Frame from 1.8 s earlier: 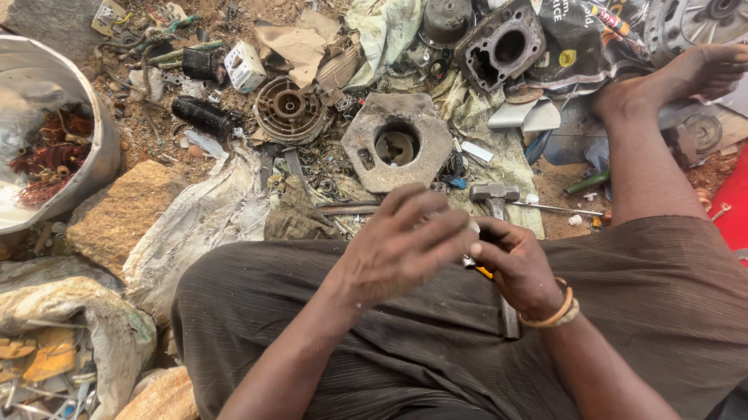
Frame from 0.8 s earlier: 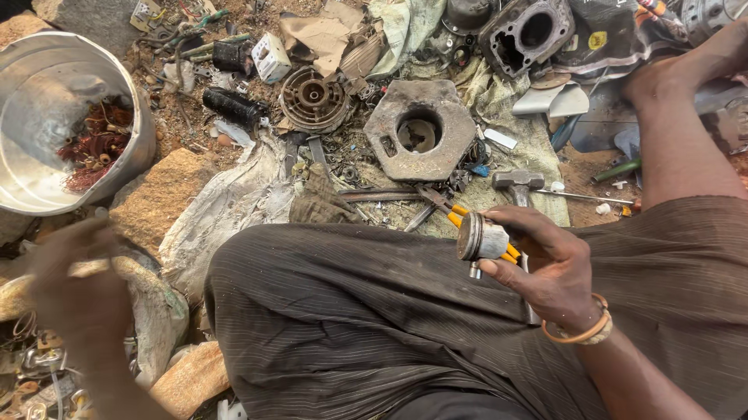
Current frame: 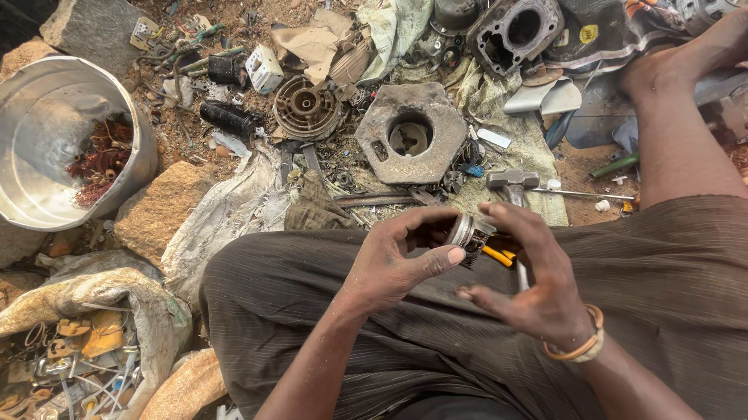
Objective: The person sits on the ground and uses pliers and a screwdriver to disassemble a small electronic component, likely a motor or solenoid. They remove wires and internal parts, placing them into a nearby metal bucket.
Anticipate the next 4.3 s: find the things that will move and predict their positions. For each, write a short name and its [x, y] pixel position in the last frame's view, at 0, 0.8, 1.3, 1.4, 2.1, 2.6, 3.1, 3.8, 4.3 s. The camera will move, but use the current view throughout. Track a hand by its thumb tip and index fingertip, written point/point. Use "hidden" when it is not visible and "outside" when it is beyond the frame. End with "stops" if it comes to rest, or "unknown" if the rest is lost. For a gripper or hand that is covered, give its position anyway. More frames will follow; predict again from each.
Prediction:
small metal piston: [470, 236] [468, 244] [473, 257] [473, 257] [476, 278] [466, 251] [477, 239] [490, 221] [491, 216]
left hand: [458, 259]/[455, 218] [448, 256]/[466, 219] [455, 280]/[459, 226] [456, 282]/[460, 229] [345, 235]/[362, 218] [70, 357]/[51, 351] [319, 241]/[320, 213] [478, 235]/[488, 210] [483, 232]/[493, 207]
right hand: [461, 291]/[490, 216] [457, 274]/[478, 226] [475, 295]/[483, 231] [483, 294]/[490, 231] [497, 271]/[471, 260] [478, 282]/[485, 232] [471, 279]/[503, 223] [477, 251]/[509, 223] [473, 249]/[507, 214]

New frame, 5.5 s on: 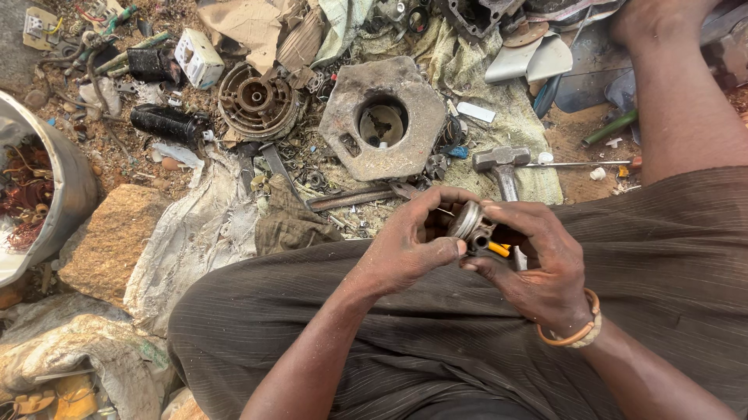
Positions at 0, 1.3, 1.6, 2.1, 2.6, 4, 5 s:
small metal piston: [472, 226] [480, 227] [479, 228] [470, 229] [484, 234] [468, 215] [468, 205]
left hand: [464, 250]/[470, 202] [470, 256]/[475, 200] [462, 251]/[481, 195] [461, 254]/[480, 206] [449, 260]/[464, 189] unknown
right hand: [468, 267]/[490, 211] [474, 259]/[504, 218] [471, 259]/[499, 226] [472, 249]/[480, 242] [484, 270]/[504, 210] [494, 229]/[477, 200] [478, 238]/[508, 177]

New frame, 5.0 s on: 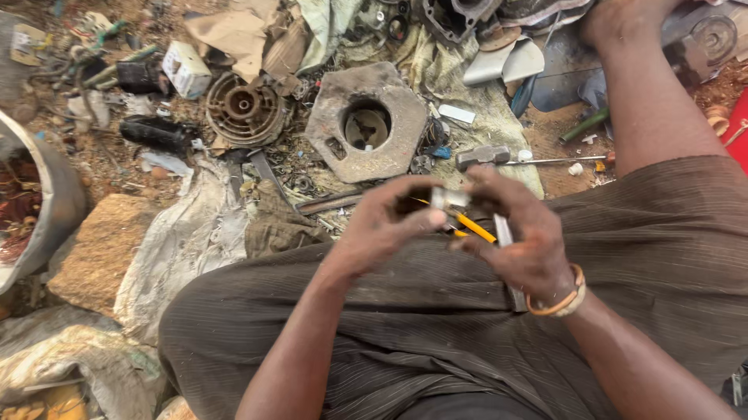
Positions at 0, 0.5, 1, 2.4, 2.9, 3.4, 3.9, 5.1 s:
small metal piston: [449, 201] [287, 149] [312, 146] [381, 176] [380, 182] [373, 187] [374, 188] [407, 203]
screwdriver with blue and black handle: hidden hidden hidden [469, 199] [461, 206] [458, 211] [459, 213] [476, 196]
left hand: [439, 214]/[441, 184] [263, 147]/[276, 128] [295, 156]/[302, 131] [423, 201]/[394, 141] [425, 211]/[395, 151] [423, 206]/[392, 164] [398, 203]/[393, 166] [415, 219]/[418, 164]
right hand: [460, 232]/[485, 172] [594, 126]/[599, 128] [523, 183]/[518, 166] [474, 217]/[466, 188] [469, 226]/[455, 199] [472, 231]/[451, 200] [473, 239]/[452, 203] [462, 207]/[459, 190]

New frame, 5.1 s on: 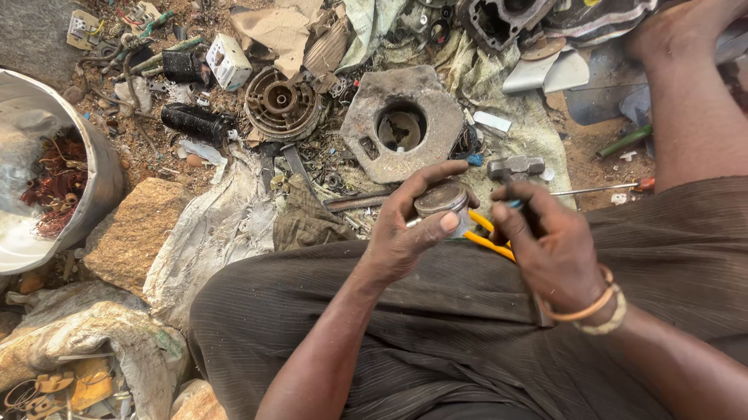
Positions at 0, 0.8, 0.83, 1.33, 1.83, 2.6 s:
small metal piston: [443, 207] [466, 220] [467, 220] [492, 201] [460, 265] [466, 239]
screwdriver with blue and black handle: [512, 205] [525, 230] [525, 228] [543, 211] [523, 245] [522, 238]
left hand: [453, 223]/[456, 169] [480, 251]/[471, 202] [478, 252]/[472, 201] [417, 171]/[404, 148] [408, 165]/[400, 154] unknown
right hand: [497, 216]/[494, 197] [474, 247]/[484, 195] [475, 246]/[483, 195] [523, 211]/[499, 179] [482, 292]/[460, 242] [472, 269]/[473, 222]

